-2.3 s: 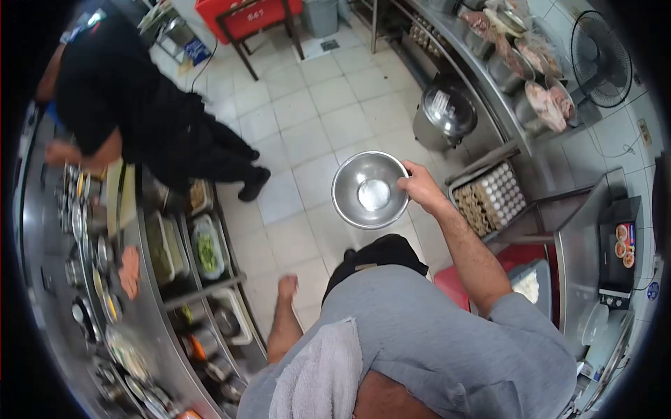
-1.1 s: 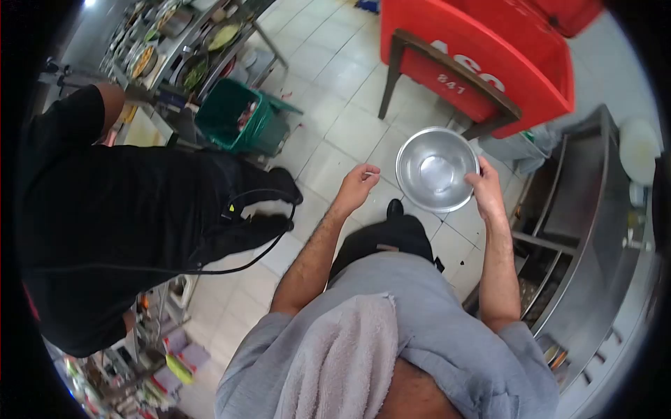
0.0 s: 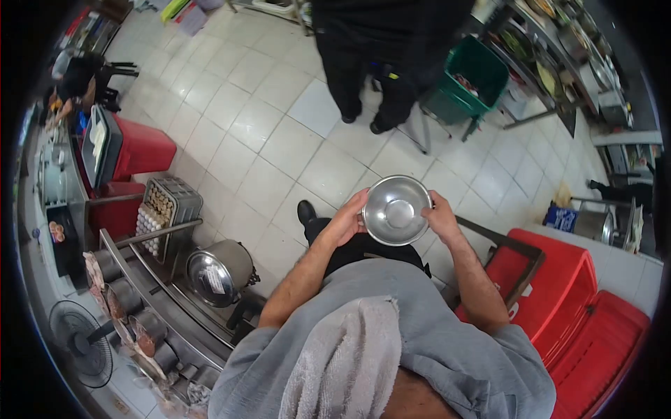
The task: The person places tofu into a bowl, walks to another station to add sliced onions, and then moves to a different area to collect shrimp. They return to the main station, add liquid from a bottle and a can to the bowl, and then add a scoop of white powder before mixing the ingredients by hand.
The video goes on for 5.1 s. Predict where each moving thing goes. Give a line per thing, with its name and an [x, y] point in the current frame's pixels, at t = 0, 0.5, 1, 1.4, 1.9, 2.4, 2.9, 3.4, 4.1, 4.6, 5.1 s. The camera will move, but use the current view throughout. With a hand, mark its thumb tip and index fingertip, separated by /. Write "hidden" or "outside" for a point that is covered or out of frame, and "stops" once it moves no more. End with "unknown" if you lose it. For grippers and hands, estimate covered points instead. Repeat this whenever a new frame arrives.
steel mixing bowl: [397, 211] [227, 145] [199, 76] [208, 29] outside [314, 13] [330, 20] [336, 23] [333, 26] [330, 29] [258, 31]
pale yellow tofu pieces: hidden hidden hidden hidden hidden hidden hidden hidden [403, 54] [336, 27] [259, 30]
left hand: [363, 191]/[375, 190] [208, 144]/[224, 145] [183, 75]/[194, 78] [194, 26]/[204, 30] outside [308, 3]/[314, 9] [325, 10]/[329, 16] [332, 12]/[337, 18] unknown
right hand: [424, 210]/[421, 199] [242, 124]/[250, 121] [220, 43]/[226, 45] [250, 3]/[255, 3] [330, 15]/[332, 16] [390, 40]/[392, 42] [401, 44]/[408, 48] [408, 39]/[412, 42] [404, 41]/[407, 42] [338, 18]/[344, 20] [266, 21]/[276, 22]

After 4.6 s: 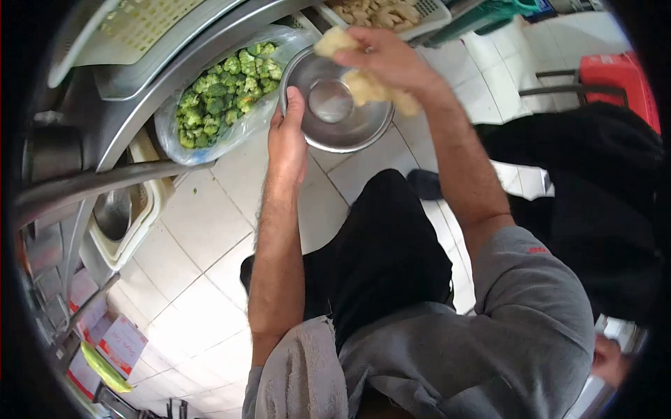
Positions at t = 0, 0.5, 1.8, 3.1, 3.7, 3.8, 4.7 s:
steel mixing bowl: [337, 100] [432, 377] [574, 366] [607, 340] [613, 327] [613, 323] [612, 316]
pale yellow tofu pieces: [362, 79] [432, 375] [575, 365] [608, 340] [613, 325] [614, 322] [613, 315]
left hand: [289, 87]/[296, 90] [399, 404]/[405, 348] [591, 355]/[580, 353] [618, 330]/[609, 332] [622, 316]/[614, 314] [623, 312]/[615, 310] [622, 306]/[614, 303]
right hand: [334, 56]/[334, 47] [524, 376]/[549, 337] [567, 389]/[564, 386] [592, 372]/[590, 372] [570, 368]/[568, 367] stops

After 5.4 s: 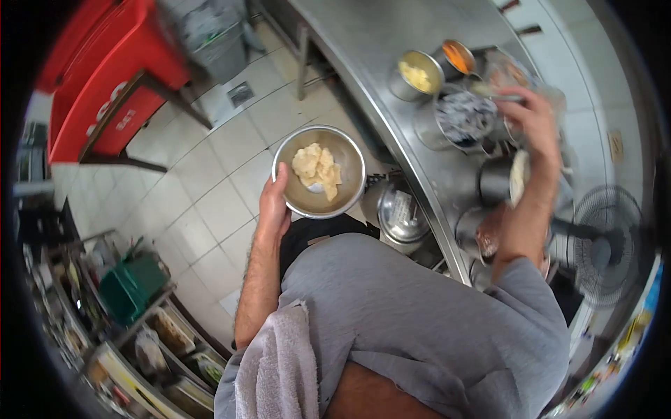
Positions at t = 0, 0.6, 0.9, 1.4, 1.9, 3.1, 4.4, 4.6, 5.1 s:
steel mixing bowl: [319, 172] [298, 223] [279, 253] [310, 252] [359, 250] [381, 244] [406, 240] [398, 249] [305, 349]
pale yellow tofu pieces: [317, 169] [291, 216] [277, 251] [309, 250] [357, 249] [380, 243] [404, 237] [395, 247] [302, 349]
raw gray shrimp: [493, 93] [288, 237] [272, 246] [300, 244] [351, 241] [377, 234] [402, 229] [393, 239] [294, 347]
white squid pieces: hidden hidden hidden hidden hidden hidden hidden [543, 203] [308, 355]
left hand: [280, 161]/[296, 159] [263, 199]/[288, 201] [240, 233]/[264, 227] [267, 251]/[286, 238] [322, 248]/[331, 234] [353, 238]/[354, 228] [379, 230]/[384, 220] [366, 245]/[372, 229] [279, 364]/[282, 341]
right hand: [504, 102]/[499, 91] [307, 253]/[299, 231] [533, 187]/[536, 182] [544, 162]/[540, 156] [539, 164]/[537, 166] [563, 162]/[560, 160] [579, 163]/[576, 161] [535, 212]/[533, 197] [324, 353]/[317, 357]

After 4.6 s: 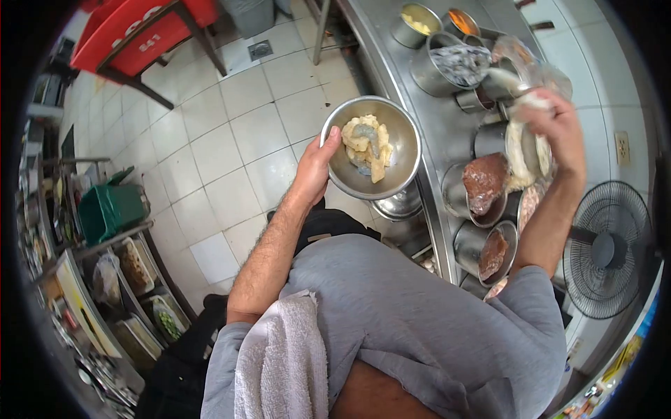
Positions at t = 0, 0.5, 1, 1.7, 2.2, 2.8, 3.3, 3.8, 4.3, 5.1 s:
steel mixing bowl: [371, 148] [242, 258] [241, 392] outside outside outside outside outside outside outside
pale yellow tofu pieces: [368, 145] [238, 257] [241, 393] outside outside outside outside outside outside outside
raw gray shrimp: [366, 134] [230, 252] [237, 393] outside outside hidden hidden hidden hidden hidden
white squid pieces: [533, 102] [238, 254] [230, 396] outside outside hidden hidden outside outside outside
left hand: [333, 125]/[347, 127] [208, 270]/[221, 246] [240, 406]/[238, 390] unknown
right hand: [524, 110]/[521, 97] [256, 254]/[247, 258] [235, 395]/[233, 395] outside outside outside outside outside outside outside

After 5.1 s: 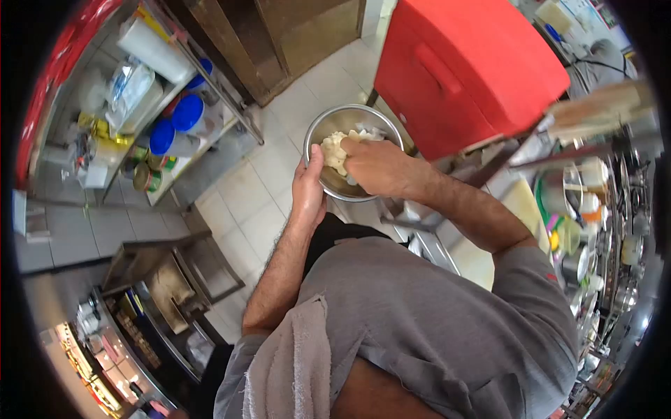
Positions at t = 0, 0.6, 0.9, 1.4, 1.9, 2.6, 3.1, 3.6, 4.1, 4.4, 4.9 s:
steel mixing bowl: [353, 152] outside outside outside [524, 22] [561, 85] [590, 131] [598, 168] [601, 197] [598, 214] [604, 234]
pale yellow tofu pieces: [335, 151] outside outside outside [524, 18] [561, 79] [590, 127] [599, 164] [603, 193] [600, 211] [602, 235]
raw gray shrimp: hidden hidden hidden outside [524, 31] hidden hidden hidden hidden hidden [611, 220]
white squid pieces: [370, 135] outside outside [482, 1] [530, 32] [576, 98] [595, 139] [599, 173] [600, 201] [600, 219] [610, 220]
left hand: [314, 143]/[327, 142] outside outside outside [525, 11]/[525, 19] [568, 79]/[565, 84] [596, 124]/[593, 130] [604, 163]/[601, 167] [608, 196]/[604, 198] [606, 212]/[601, 214] [607, 227]/[605, 229]
right hand: [362, 170]/[360, 166] outside outside outside [525, 31]/[526, 31] [561, 89]/[562, 91] [596, 137]/[596, 139] [598, 171]/[597, 173] [602, 201]/[601, 203] [601, 216]/[601, 220] [614, 217]/[613, 221]

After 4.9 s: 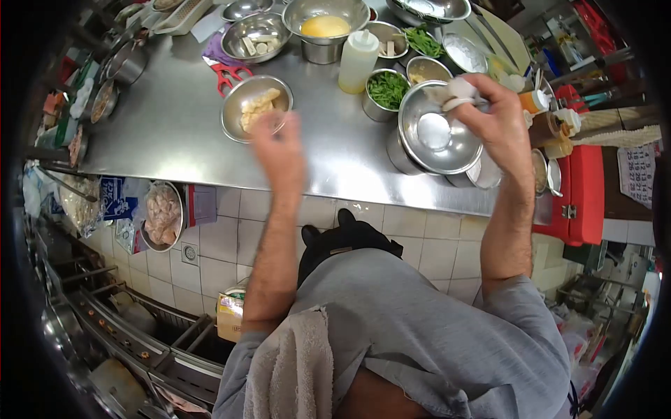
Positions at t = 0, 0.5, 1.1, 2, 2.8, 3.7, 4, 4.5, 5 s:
raw gray shrimp: [440, 95] [412, 131] [289, 149] [289, 149] [289, 149] [361, 227] [416, 269] [465, 283] [498, 274]
white squid pieces: [459, 92] [401, 115] [286, 139] [286, 139] [286, 139] [358, 214] [414, 257] [465, 274] [496, 269]
shiny steel mixing bowl: [440, 128] [405, 114] [296, 138] [276, 140] [276, 140] [365, 218] [426, 264] [476, 281] [508, 274]
squeeze bottle of pale yellow liquid: [358, 62] [358, 62] [349, 61] [371, 93] [339, 117] [342, 96] stops
left hand: [291, 111]/[277, 107] [371, 115]/[364, 126] [271, 149]/[270, 160] [259, 143]/[256, 156] [254, 147]/[239, 133] [333, 205]/[339, 187] [395, 240]/[404, 226] [459, 259]/[464, 250] [498, 252]/[501, 244]
right hand: [455, 104]/[449, 86] [445, 89]/[446, 71] [343, 63]/[364, 37] [327, 110]/[323, 101] [325, 130]/[342, 90] [357, 190]/[363, 153] [420, 235]/[434, 211] [480, 259]/[491, 247] [506, 262]/[517, 250]

